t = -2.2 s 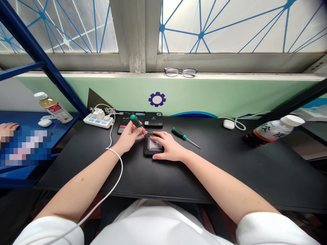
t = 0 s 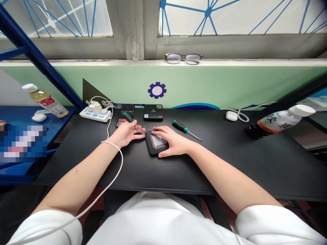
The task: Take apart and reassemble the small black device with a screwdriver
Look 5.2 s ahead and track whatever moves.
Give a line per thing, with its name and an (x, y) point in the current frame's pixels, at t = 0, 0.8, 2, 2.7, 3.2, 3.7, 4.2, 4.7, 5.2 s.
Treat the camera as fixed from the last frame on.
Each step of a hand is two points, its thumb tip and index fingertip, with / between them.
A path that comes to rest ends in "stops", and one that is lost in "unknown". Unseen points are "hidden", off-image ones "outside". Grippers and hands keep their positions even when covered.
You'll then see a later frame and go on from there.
green and black screwdriver: (132, 122) (131, 122) (136, 123) (136, 129) (137, 123) stops
black device cover with metal plate: (157, 142) (157, 140) (159, 137) (159, 139) (157, 140) (157, 140) (181, 136) (180, 178) (168, 170)
left hand: (137, 120)/(137, 124) (139, 118)/(136, 124) (139, 124)/(135, 128) (147, 125)/(143, 124) (159, 157)/(158, 121) (157, 157)/(159, 122) (154, 154)/(156, 131) (155, 159)/(155, 138) (153, 153)/(154, 133)
right hand: (158, 157)/(150, 132) (156, 155)/(151, 131) (157, 152)/(153, 129) (157, 154)/(149, 132) (155, 160)/(154, 131) (155, 158)/(155, 132) (187, 148)/(181, 121) (189, 200)/(190, 172) (180, 187)/(176, 167)

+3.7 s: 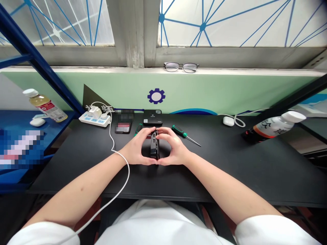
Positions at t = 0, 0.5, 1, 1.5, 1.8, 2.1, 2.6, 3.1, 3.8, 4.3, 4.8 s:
green and black screwdriver: (138, 130) (138, 130) (138, 130) (138, 130) (140, 135) (141, 139) (140, 140) (136, 141) hidden hidden (136, 131)
green and black screwdriver: (185, 135) (185, 135) (185, 135) (185, 135) (185, 135) (184, 135) (194, 136) hidden hidden hidden (193, 137)
black device cover with metal plate: (157, 146) (180, 142) (180, 185) (168, 177) (163, 173) stops
black device case: (153, 146) (156, 147) (161, 149) (160, 146) (159, 145) (159, 145) (159, 145) (159, 145) (160, 148) (160, 145) (160, 145)
left hand: (157, 163)/(158, 127) (154, 160)/(156, 136) (155, 165)/(155, 143) (153, 159)/(153, 138) (146, 142)/(146, 129) (148, 147)/(149, 132) (143, 138)/(147, 126) (143, 138)/(147, 127) (150, 154)/(150, 140) (148, 140)/(150, 138) (148, 139)/(154, 138)
right hand: (155, 164)/(155, 138) (187, 155)/(181, 127) (190, 209)/(190, 178) (180, 194)/(176, 173) (172, 196)/(172, 169) (185, 141)/(185, 138) (195, 138)/(193, 130) (175, 138)/(172, 134) (152, 145)/(151, 144) (157, 137)/(158, 137) (187, 132)/(185, 129)

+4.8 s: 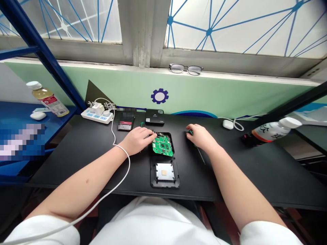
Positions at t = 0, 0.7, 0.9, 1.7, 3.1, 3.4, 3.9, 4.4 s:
green and black screwdriver: (193, 138) (207, 141) hidden hidden (203, 136) (180, 137) (161, 143) (161, 147)
black device cover with metal plate: (165, 172) (165, 172) (165, 172) (165, 172) (162, 161) stops
black device case: (162, 144) (162, 147) (161, 144) (158, 134) stops
green circuit board: (162, 145) (170, 139) (186, 129) (179, 134) (188, 135) stops
left hand: (151, 138)/(155, 138) (155, 142)/(158, 134) (153, 154)/(152, 142) (149, 142)/(151, 126) (156, 165)/(153, 157) (155, 171)/(154, 155) (155, 169)/(153, 155) (156, 158)/(154, 156)
right hand: (188, 133)/(185, 130) (173, 134)/(174, 127) (189, 127)/(192, 120) (183, 130)/(184, 128) (195, 131)/(197, 127) (180, 129)/(183, 116) (159, 139)/(160, 128) (160, 143)/(162, 135)

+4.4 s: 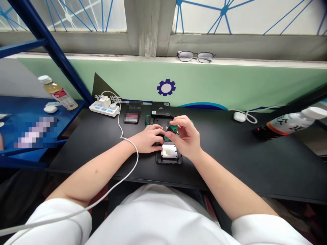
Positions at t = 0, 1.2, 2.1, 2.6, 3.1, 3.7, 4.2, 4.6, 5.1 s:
green and black screwdriver: (169, 135) (174, 135) (180, 129) (174, 132) (176, 132) (179, 130) (183, 127) (178, 133) (175, 137)
left hand: (162, 149)/(160, 147) (160, 145)/(159, 146) (160, 144)/(160, 145) (160, 144)/(160, 146) (162, 145)/(159, 145) (161, 142)/(161, 144) (150, 124)/(152, 122) (159, 157)/(166, 148) (159, 157)/(164, 150)
right hand: (168, 133)/(170, 125) (180, 128)/(170, 128) (168, 133)/(179, 124) (180, 129)/(171, 125) (176, 129)/(171, 119) (173, 133)/(177, 119) (176, 128)/(181, 116) (172, 134)/(177, 120) (167, 139)/(171, 126)

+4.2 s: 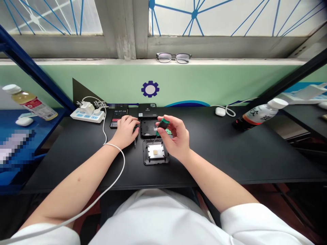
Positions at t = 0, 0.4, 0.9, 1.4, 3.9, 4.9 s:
green and black screwdriver: (160, 130) (156, 137) (153, 141) (154, 143) (157, 142) (154, 141)
left hand: (137, 128)/(139, 125) (148, 160)/(154, 150) (148, 160)/(152, 152) (148, 156)/(151, 151) (147, 156)/(153, 151) (149, 157)/(150, 157)
right hand: (159, 130)/(162, 117) (155, 137)/(158, 122) (151, 142)/(153, 129) (147, 146)/(152, 132) (152, 149)/(157, 136) (159, 140)/(152, 132)

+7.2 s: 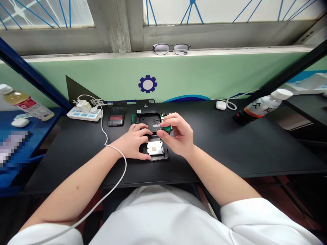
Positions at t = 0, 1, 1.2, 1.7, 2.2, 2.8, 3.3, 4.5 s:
left hand: (149, 158)/(147, 147) (148, 156)/(145, 145) (147, 157)/(144, 145) (148, 157)/(145, 145) (148, 151)/(146, 144) (148, 147)/(146, 143) (148, 147)/(146, 143) (147, 139)/(146, 141)
right hand: (158, 132)/(161, 128) (160, 137)/(160, 133) (160, 133)/(158, 125) (160, 131)/(158, 125) (168, 125)/(158, 121) (163, 126)/(163, 116) (161, 126)/(159, 114) (165, 124)/(165, 116)

